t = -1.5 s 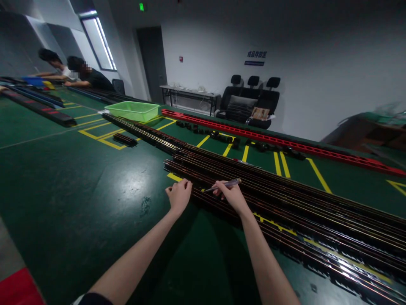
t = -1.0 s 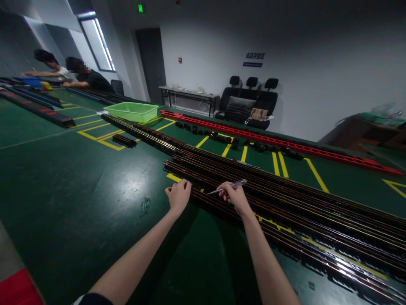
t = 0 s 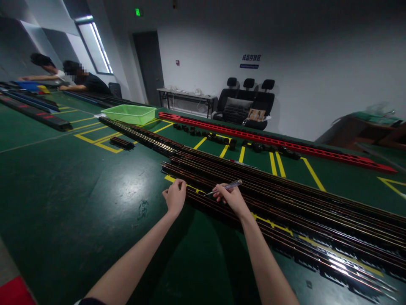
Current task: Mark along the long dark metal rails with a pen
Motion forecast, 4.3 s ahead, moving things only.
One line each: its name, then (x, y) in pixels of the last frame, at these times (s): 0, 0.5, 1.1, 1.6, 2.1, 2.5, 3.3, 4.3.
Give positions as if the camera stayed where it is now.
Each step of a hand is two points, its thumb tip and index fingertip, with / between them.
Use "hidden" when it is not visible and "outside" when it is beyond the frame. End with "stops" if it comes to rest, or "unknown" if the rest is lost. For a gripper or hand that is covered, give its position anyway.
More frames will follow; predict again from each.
silver-grey marking pen: (225, 188) (222, 188) (222, 188) (222, 188) (223, 188) (223, 189) (226, 192) (236, 193)
left hand: (183, 182)/(186, 184) (181, 182)/(182, 181) (181, 183)/(182, 181) (185, 184)/(187, 182) (195, 189)/(199, 191) stops
right hand: (216, 185)/(214, 191) (214, 185)/(210, 191) (214, 185)/(211, 191) (214, 184)/(211, 190) (215, 185)/(211, 191) (215, 185)/(212, 191) (219, 187)/(215, 195) (229, 191)/(225, 196)

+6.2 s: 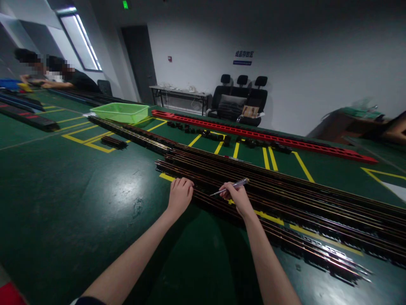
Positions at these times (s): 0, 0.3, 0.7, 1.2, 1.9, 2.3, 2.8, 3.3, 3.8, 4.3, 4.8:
silver-grey marking pen: (231, 187) (231, 187) (231, 187) (231, 187) (231, 187) (229, 186) (221, 182) (223, 185) (229, 187) (234, 188) (236, 188)
bunch of long dark metal rails: (236, 216) (236, 216) (236, 216) (236, 216) (236, 216) (236, 216) (232, 212) stops
right hand: (224, 183)/(220, 190) (225, 184)/(221, 191) (224, 184)/(221, 191) (224, 184)/(220, 191) (224, 183)/(220, 191) (222, 182)/(219, 190) (214, 178)/(210, 186) (215, 181)/(212, 188) (221, 184)/(218, 190) (228, 186)/(224, 192) (229, 185)/(225, 191)

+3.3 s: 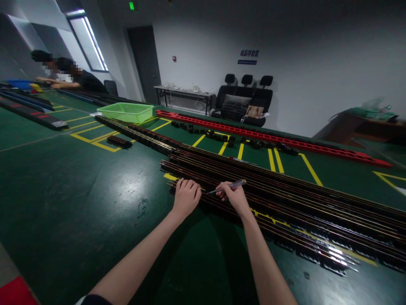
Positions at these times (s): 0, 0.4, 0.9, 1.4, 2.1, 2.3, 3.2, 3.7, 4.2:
silver-grey marking pen: (228, 187) (235, 190) (239, 191) (242, 191) (237, 188) (235, 188) stops
bunch of long dark metal rails: (236, 215) (235, 215) (235, 215) (234, 214) (233, 212) (232, 212) (227, 211) stops
right hand: (220, 183)/(217, 190) (227, 186)/(223, 193) (233, 188)/(229, 194) (234, 187)/(230, 194) (230, 186)/(226, 192) (228, 185)/(224, 192) stops

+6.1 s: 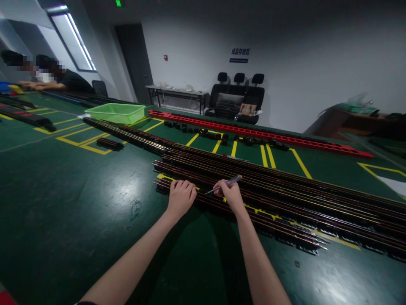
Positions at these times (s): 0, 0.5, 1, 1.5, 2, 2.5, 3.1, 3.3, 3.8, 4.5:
silver-grey marking pen: (225, 185) (225, 185) (236, 188) (240, 189) (240, 189) (240, 189) (241, 189) (240, 189) (240, 188) (224, 182)
bunch of long dark metal rails: (220, 208) (221, 208) (220, 208) (220, 208) (220, 208) (220, 208) (220, 208) (220, 208) (221, 208) (209, 203)
right hand: (219, 183)/(214, 189) (219, 183)/(215, 189) (229, 186)/(226, 192) (234, 187)/(230, 193) (234, 187)/(230, 193) (234, 187)/(229, 193) (234, 188)/(230, 193) (233, 187)/(230, 192) (233, 186)/(229, 192) (218, 181)/(214, 187)

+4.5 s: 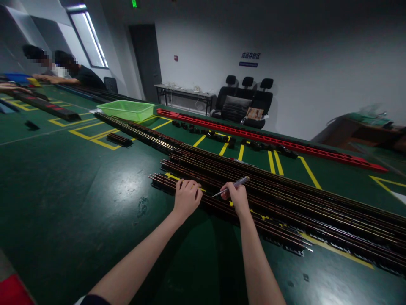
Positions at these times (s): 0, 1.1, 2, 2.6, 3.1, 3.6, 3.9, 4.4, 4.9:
silver-grey marking pen: (232, 186) (231, 189) (244, 194) stops
right hand: (226, 185)/(221, 190) (222, 185)/(219, 192) (236, 189)/(232, 196) stops

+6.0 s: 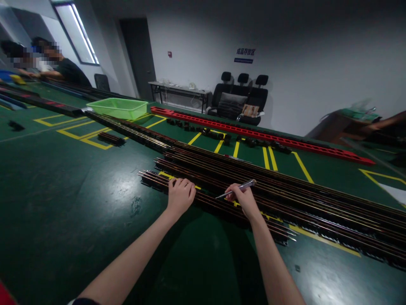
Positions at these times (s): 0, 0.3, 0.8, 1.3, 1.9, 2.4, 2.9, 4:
silver-grey marking pen: (237, 190) (237, 189) (227, 185) (224, 185) (235, 190) (240, 191) stops
bunch of long dark metal rails: (205, 201) (205, 200) (197, 197) (195, 197) stops
right hand: (229, 186)/(226, 193) (230, 187)/(226, 193) (221, 183)/(217, 188) (217, 183)/(214, 189) (226, 187)/(223, 194) (233, 188)/(229, 195) stops

